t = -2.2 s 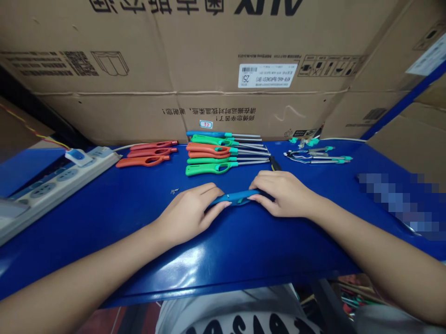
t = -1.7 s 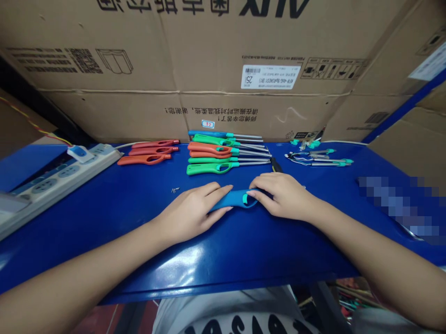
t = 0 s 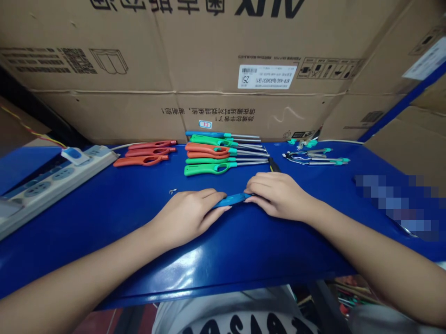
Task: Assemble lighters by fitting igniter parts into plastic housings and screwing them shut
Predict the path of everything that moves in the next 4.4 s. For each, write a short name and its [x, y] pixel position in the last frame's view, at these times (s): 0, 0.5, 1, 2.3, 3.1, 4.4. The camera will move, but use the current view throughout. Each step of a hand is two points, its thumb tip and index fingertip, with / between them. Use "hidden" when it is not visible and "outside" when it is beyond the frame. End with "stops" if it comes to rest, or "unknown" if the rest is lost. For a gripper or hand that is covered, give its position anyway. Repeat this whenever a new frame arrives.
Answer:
blue utility lighter: [237, 199] [227, 183] [235, 192] [240, 202] [250, 210] [247, 218]
black and yellow screwdriver: [272, 164] [272, 164] [272, 164] [272, 164] [272, 164] [203, 180]
left hand: [228, 210]/[227, 201] [215, 194]/[213, 186] [222, 202]/[223, 195] [227, 215]/[229, 205] [226, 219]/[236, 195] [223, 230]/[237, 217]
right hand: [247, 200]/[247, 196] [258, 184]/[254, 170] [249, 193]/[244, 189] [254, 199]/[244, 199] [272, 198]/[271, 192] [208, 182]/[206, 172]

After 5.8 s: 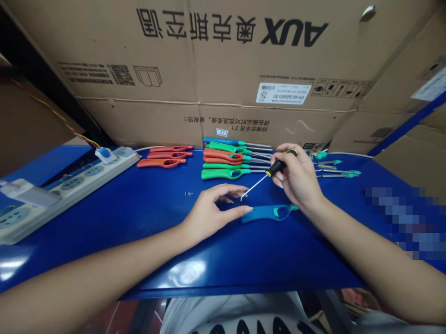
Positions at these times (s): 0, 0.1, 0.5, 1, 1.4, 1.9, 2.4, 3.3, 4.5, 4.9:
blue utility lighter: [276, 212] [276, 212] [276, 212] [276, 212] [276, 212] [264, 213] [263, 213] [263, 213] [254, 215] [266, 213]
black and yellow screwdriver: [272, 171] [271, 171] [274, 173] [273, 178] [266, 176] [266, 174] [264, 176] [256, 177] [260, 184] [265, 182]
small screw: [242, 199] [242, 201] [245, 202] [255, 218] [253, 215] [252, 209] [251, 211] [252, 211] hidden hidden
left hand: [251, 209]/[248, 190] [251, 209]/[249, 196] [247, 206]/[248, 207] [256, 223]/[254, 225] [255, 220]/[255, 222] [250, 224]/[254, 208] [250, 223]/[256, 210] [249, 222]/[251, 215] stops
right hand: [275, 154]/[283, 148] [275, 155]/[282, 149] [276, 156]/[284, 148] [255, 186]/[268, 154] [254, 188]/[260, 149] [255, 182]/[262, 149] [254, 187]/[259, 150] [255, 186]/[251, 147] [249, 194]/[247, 164] [255, 181]/[254, 162]

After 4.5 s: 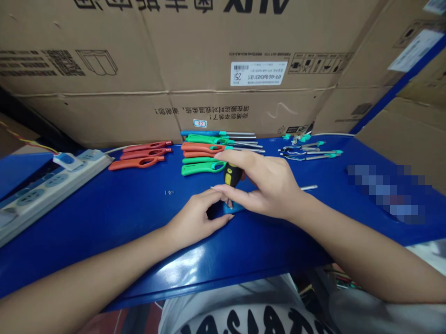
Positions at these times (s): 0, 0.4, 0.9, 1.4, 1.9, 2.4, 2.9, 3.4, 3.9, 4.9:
blue utility lighter: [237, 208] [248, 204] stops
black and yellow screwdriver: [232, 176] [238, 173] [234, 175] [234, 172] [241, 173] [236, 176] [230, 176] [231, 175] [237, 173] [229, 174]
right hand: [220, 189]/[214, 156] [226, 173]/[224, 153] [232, 171]/[215, 145] [236, 168]/[214, 138] [228, 177]/[223, 157] [230, 175]/[220, 160] [238, 172]/[211, 154] [226, 174]/[217, 156] [220, 185]/[223, 161] [234, 165]/[208, 150]

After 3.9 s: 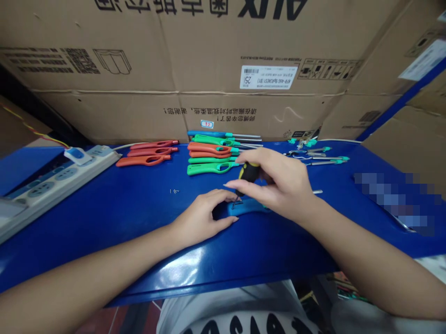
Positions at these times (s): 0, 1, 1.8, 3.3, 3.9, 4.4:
blue utility lighter: [253, 206] [254, 205] [253, 207] [251, 206] [253, 206] [241, 209]
black and yellow screwdriver: [247, 175] [239, 175] [237, 174] [239, 181] [247, 180] [240, 185]
right hand: [230, 186]/[232, 163] [244, 167]/[219, 151] [239, 174]/[219, 150] [243, 175]/[222, 162] [236, 184]/[229, 168] [234, 182]/[223, 169]

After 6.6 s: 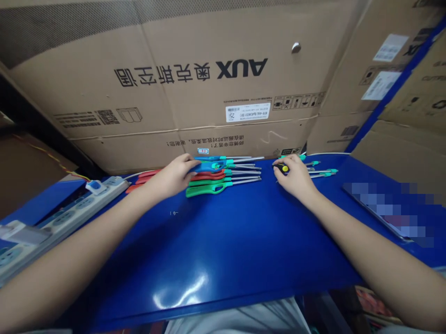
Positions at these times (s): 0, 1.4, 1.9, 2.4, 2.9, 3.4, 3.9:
black and yellow screwdriver: [282, 168] [266, 176] [266, 176] [265, 174] [263, 176] stops
red plastic housing half: hidden hidden hidden hidden [157, 185] [198, 172] [234, 211]
red plastic housing half: hidden hidden hidden hidden [157, 188] [198, 175] [234, 216]
left hand: [195, 171]/[202, 166] [198, 165]/[203, 160] [197, 163]/[202, 159] [196, 164]/[200, 156] [153, 192]/[153, 191] [186, 187]/[187, 188] [238, 223]/[239, 217]
right hand: [276, 167]/[273, 164] [263, 179]/[264, 182] [260, 178]/[262, 180] [260, 179]/[262, 171] [263, 172]/[264, 166] [249, 183]/[246, 173] [251, 218]/[250, 219]

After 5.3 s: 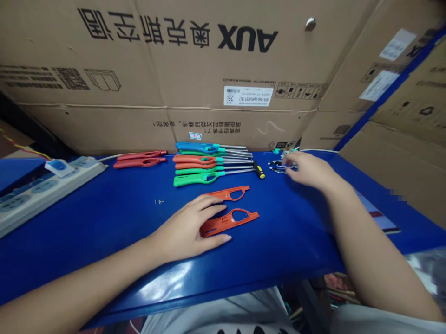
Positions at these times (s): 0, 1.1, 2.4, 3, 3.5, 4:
red plastic housing half: [227, 222] [209, 212] stops
metal igniter tube with wires: [289, 168] [246, 186] [242, 203] [241, 207] [240, 209] [238, 210]
left hand: [228, 237]/[229, 210] [202, 223]/[204, 210] [208, 205]/[211, 205] [205, 205]/[211, 208] [205, 209]/[211, 212] [207, 205]/[209, 208]
right hand: [286, 170]/[283, 168] [244, 187]/[243, 189] [241, 206]/[239, 206] [241, 209]/[240, 211] [241, 212]/[241, 214] [242, 211]/[250, 219]

